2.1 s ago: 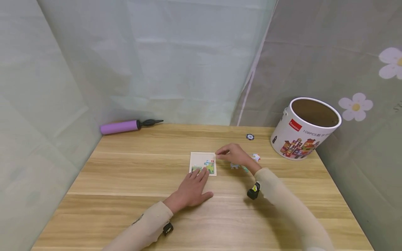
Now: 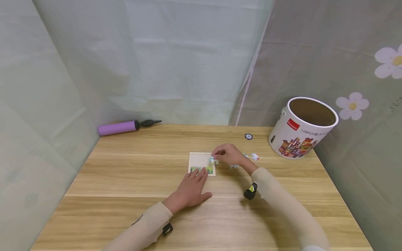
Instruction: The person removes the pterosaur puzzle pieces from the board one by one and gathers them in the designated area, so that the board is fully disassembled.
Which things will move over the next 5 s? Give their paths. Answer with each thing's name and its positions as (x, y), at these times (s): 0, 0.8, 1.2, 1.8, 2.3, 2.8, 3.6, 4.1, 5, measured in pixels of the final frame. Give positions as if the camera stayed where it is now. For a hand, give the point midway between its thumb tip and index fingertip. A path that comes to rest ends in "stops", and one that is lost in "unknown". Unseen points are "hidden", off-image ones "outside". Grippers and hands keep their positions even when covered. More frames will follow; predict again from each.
light blue puzzle piece with red spot: (214, 161) (256, 166) stops
green puzzle piece with dark corner: (193, 169) (193, 169) (193, 169) (193, 169) (193, 169) (193, 169) (194, 170) (194, 170) (219, 164)
right hand: (206, 157) (249, 162) (252, 164) (247, 159) (227, 156) (199, 158) (187, 167) (187, 167) (212, 158)

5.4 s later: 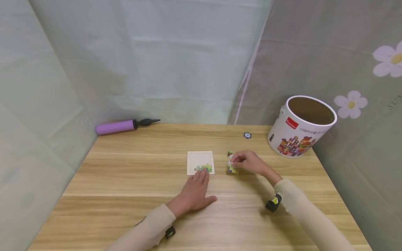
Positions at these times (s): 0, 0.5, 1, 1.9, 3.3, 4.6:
green and blue edge puzzle piece: (200, 168) (200, 168) (200, 168) (200, 168) (200, 170) (244, 173)
right hand: (224, 165) (227, 172) (227, 170) (201, 161) (192, 168) (236, 169)

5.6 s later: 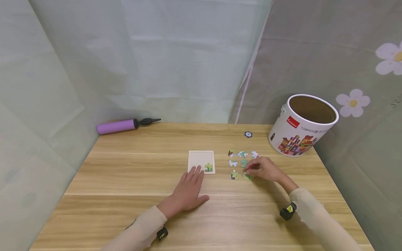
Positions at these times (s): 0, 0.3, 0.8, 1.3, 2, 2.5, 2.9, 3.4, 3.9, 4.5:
green and yellow corner puzzle piece: (209, 167) (209, 167) (209, 167) (209, 167) (209, 168) (211, 165) (230, 165) (247, 166) (259, 175) (261, 177)
right hand: (239, 172) (234, 169) (214, 165) (203, 165) (201, 167) (204, 162) (223, 160) (242, 163) (253, 169) (254, 173)

